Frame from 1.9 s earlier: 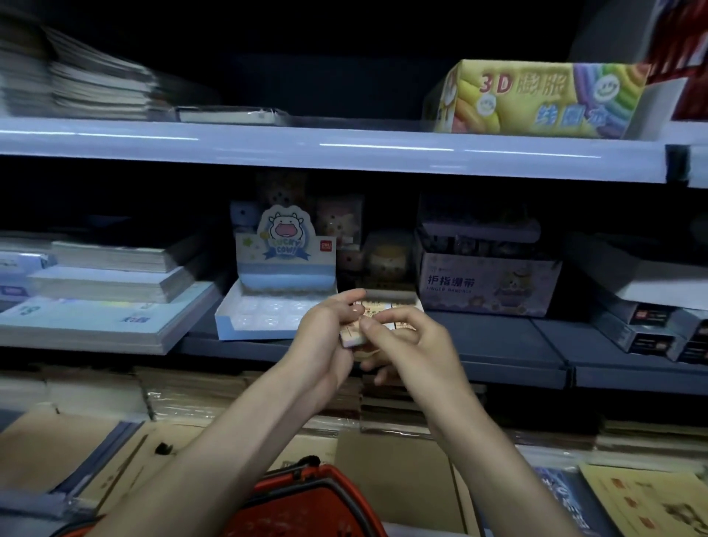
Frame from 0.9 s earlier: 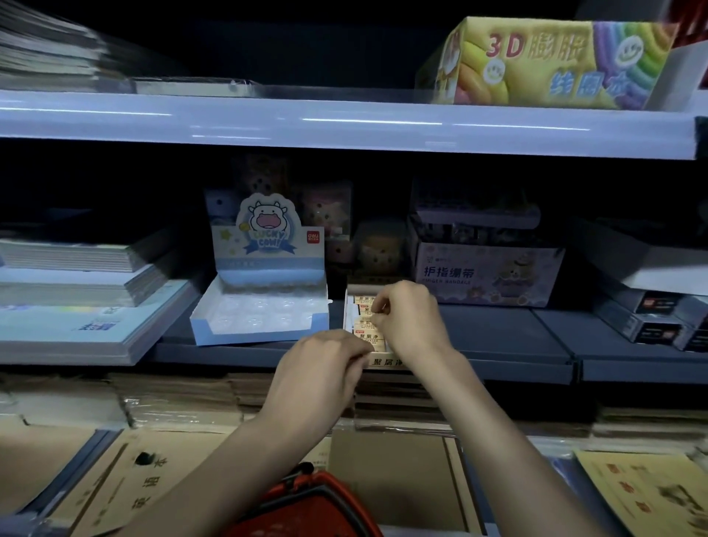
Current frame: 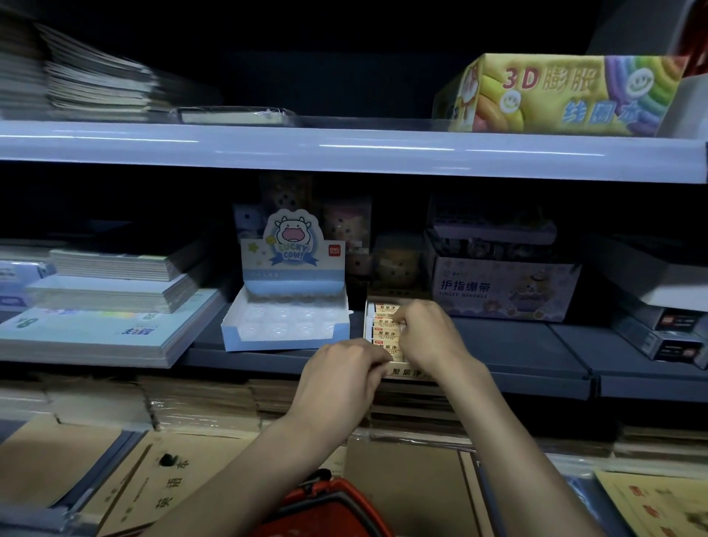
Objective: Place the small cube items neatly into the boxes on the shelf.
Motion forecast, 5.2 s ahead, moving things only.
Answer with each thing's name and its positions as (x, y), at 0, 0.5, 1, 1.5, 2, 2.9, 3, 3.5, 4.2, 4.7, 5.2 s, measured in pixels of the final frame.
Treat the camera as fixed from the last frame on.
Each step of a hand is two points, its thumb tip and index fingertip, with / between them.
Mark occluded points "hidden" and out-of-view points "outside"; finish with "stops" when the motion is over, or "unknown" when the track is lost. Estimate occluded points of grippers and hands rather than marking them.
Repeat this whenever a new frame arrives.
left hand: (387, 356)/(390, 353) (386, 358)/(392, 353) (388, 364)/(387, 353) (245, 527)/(236, 441) outside outside outside outside outside outside outside
right hand: (416, 329)/(400, 321) (410, 330)/(398, 336) (402, 333)/(397, 313) (280, 506)/(295, 419) outside outside outside outside outside outside outside

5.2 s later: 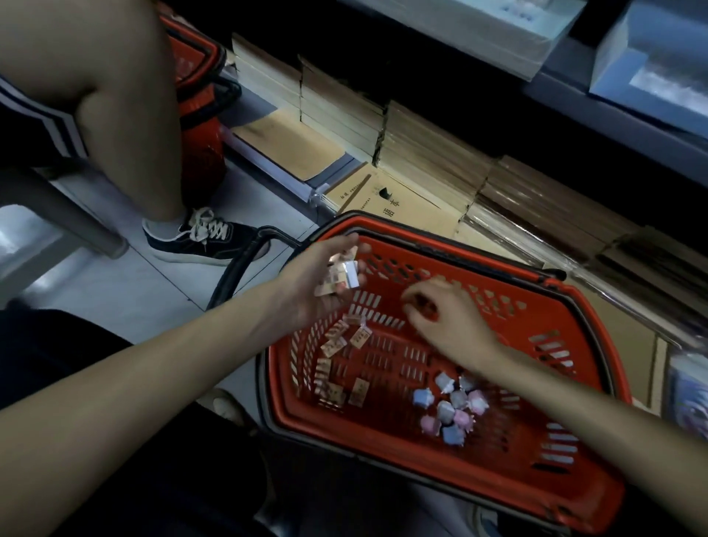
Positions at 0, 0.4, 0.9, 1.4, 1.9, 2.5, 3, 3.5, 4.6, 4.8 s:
small eraser in tan sleeve: (358, 392) (358, 392) (358, 392) (385, 356) (427, 302) (605, 232) outside outside outside outside
small eraser in tan sleeve: (341, 278) (333, 309) (343, 310) (337, 317) (369, 310) (525, 268) outside hidden hidden hidden
small eraser in tan sleeve: (344, 256) (342, 284) (352, 288) (343, 295) (373, 289) hidden hidden hidden hidden hidden
left hand: (360, 241)/(372, 254) (345, 268)/(370, 286) (358, 271)/(378, 290) (351, 280)/(369, 297) (382, 263)/(395, 287) (583, 211)/(575, 230) outside outside outside outside
right hand: (409, 309)/(404, 299) (374, 351)/(362, 342) (384, 364)/(367, 353) (375, 391)/(374, 384) (431, 315)/(434, 298) (557, 243)/(566, 217) outside outside outside outside

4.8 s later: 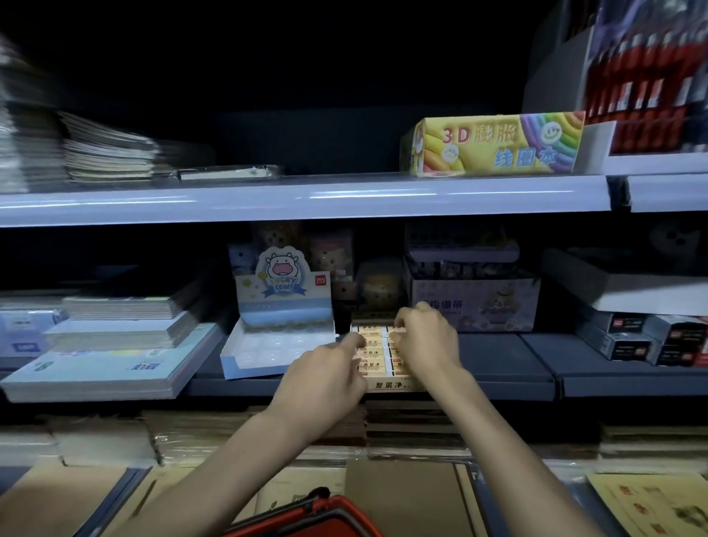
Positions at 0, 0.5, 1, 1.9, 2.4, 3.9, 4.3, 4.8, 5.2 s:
small eraser in tan sleeve: hidden (344, 349) (368, 327) (369, 340) (367, 339) (367, 339) hidden hidden hidden
small eraser in tan sleeve: hidden hidden (338, 351) (334, 352) (332, 353) (400, 340) hidden hidden hidden
small eraser in tan sleeve: hidden (342, 380) (336, 376) (329, 379) (325, 381) hidden (338, 359) (351, 362) (390, 325)
left hand: (359, 366)/(364, 343) (330, 317)/(357, 348) (348, 331)/(356, 343) (356, 380)/(363, 379) (320, 318)/(343, 355) (374, 359)/(367, 383) (327, 314)/(365, 341) (351, 344)/(374, 351) (351, 340)/(359, 346)
right hand: (396, 329)/(400, 323) (344, 348)/(346, 337) (381, 329)/(375, 328) (377, 339)/(370, 338) (357, 317)/(352, 320) (397, 339)/(392, 330) (331, 359)/(333, 344) (343, 385)/(342, 353) (381, 317)/(390, 315)

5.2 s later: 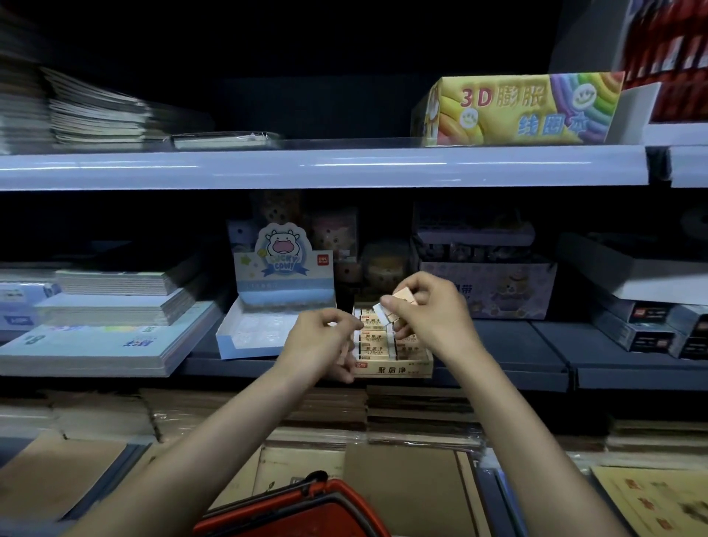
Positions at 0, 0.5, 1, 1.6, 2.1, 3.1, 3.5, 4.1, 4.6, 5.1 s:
small eraser in tan sleeve: (395, 307) (375, 338) (372, 333) (372, 333) (372, 333) hidden hidden hidden hidden hidden
small eraser in tan sleeve: hidden hidden (328, 361) (365, 340) (406, 330) hidden hidden hidden hidden hidden
left hand: (353, 322)/(361, 328) (364, 360)/(366, 357) (324, 306)/(348, 338) (333, 288)/(374, 322) (377, 368)/(385, 358) (324, 406)/(316, 348) outside outside outside outside
right hand: (386, 299)/(396, 297) (370, 338)/(380, 325) (379, 319)/(381, 318) (369, 341)/(374, 330) (412, 325)/(414, 322) (350, 369)/(359, 326) outside/(219, 522) outside outside outside

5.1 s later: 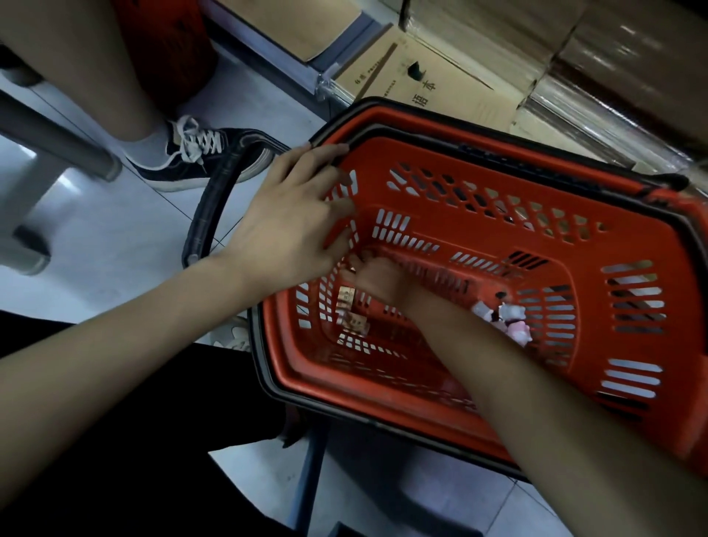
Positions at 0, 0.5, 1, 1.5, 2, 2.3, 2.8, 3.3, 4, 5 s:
small eraser in tan sleeve: (358, 271) (363, 268) (422, 230) (503, 212) (639, 157) outside hidden hidden hidden hidden
small eraser in tan sleeve: hidden hidden hidden hidden (511, 238) (574, 188) outside hidden hidden hidden
left hand: (348, 227)/(345, 211) (344, 221)/(340, 210) (369, 211)/(376, 183) (503, 146)/(550, 186) (552, 199)/(559, 210) (659, 115)/(630, 158) outside outside unknown
right hand: (369, 285)/(358, 277) (358, 280)/(362, 271) (412, 262)/(410, 217) (492, 238)/(489, 167) (648, 137)/(630, 146) outside unknown

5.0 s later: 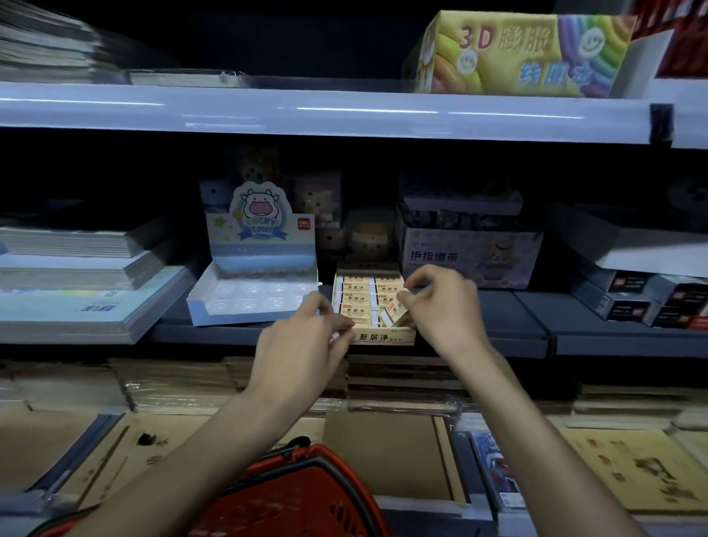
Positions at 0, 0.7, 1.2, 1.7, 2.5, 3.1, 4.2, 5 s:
small eraser in tan sleeve: hidden hidden hidden (339, 315) (362, 317) (372, 320) (355, 322) hidden
left hand: (355, 328)/(352, 322) (351, 326)/(352, 320) (361, 299)/(351, 303) (329, 238)/(355, 254) (341, 327)/(338, 326) (338, 327)/(338, 326) (339, 329)/(339, 326) outside/(154, 490)
right hand: (400, 290)/(403, 286) (383, 319)/(388, 308) (385, 301)/(387, 298) (338, 306)/(339, 296) (350, 309)/(353, 307) (361, 309)/(364, 307) (373, 325)/(370, 323) (238, 523)/(230, 449)

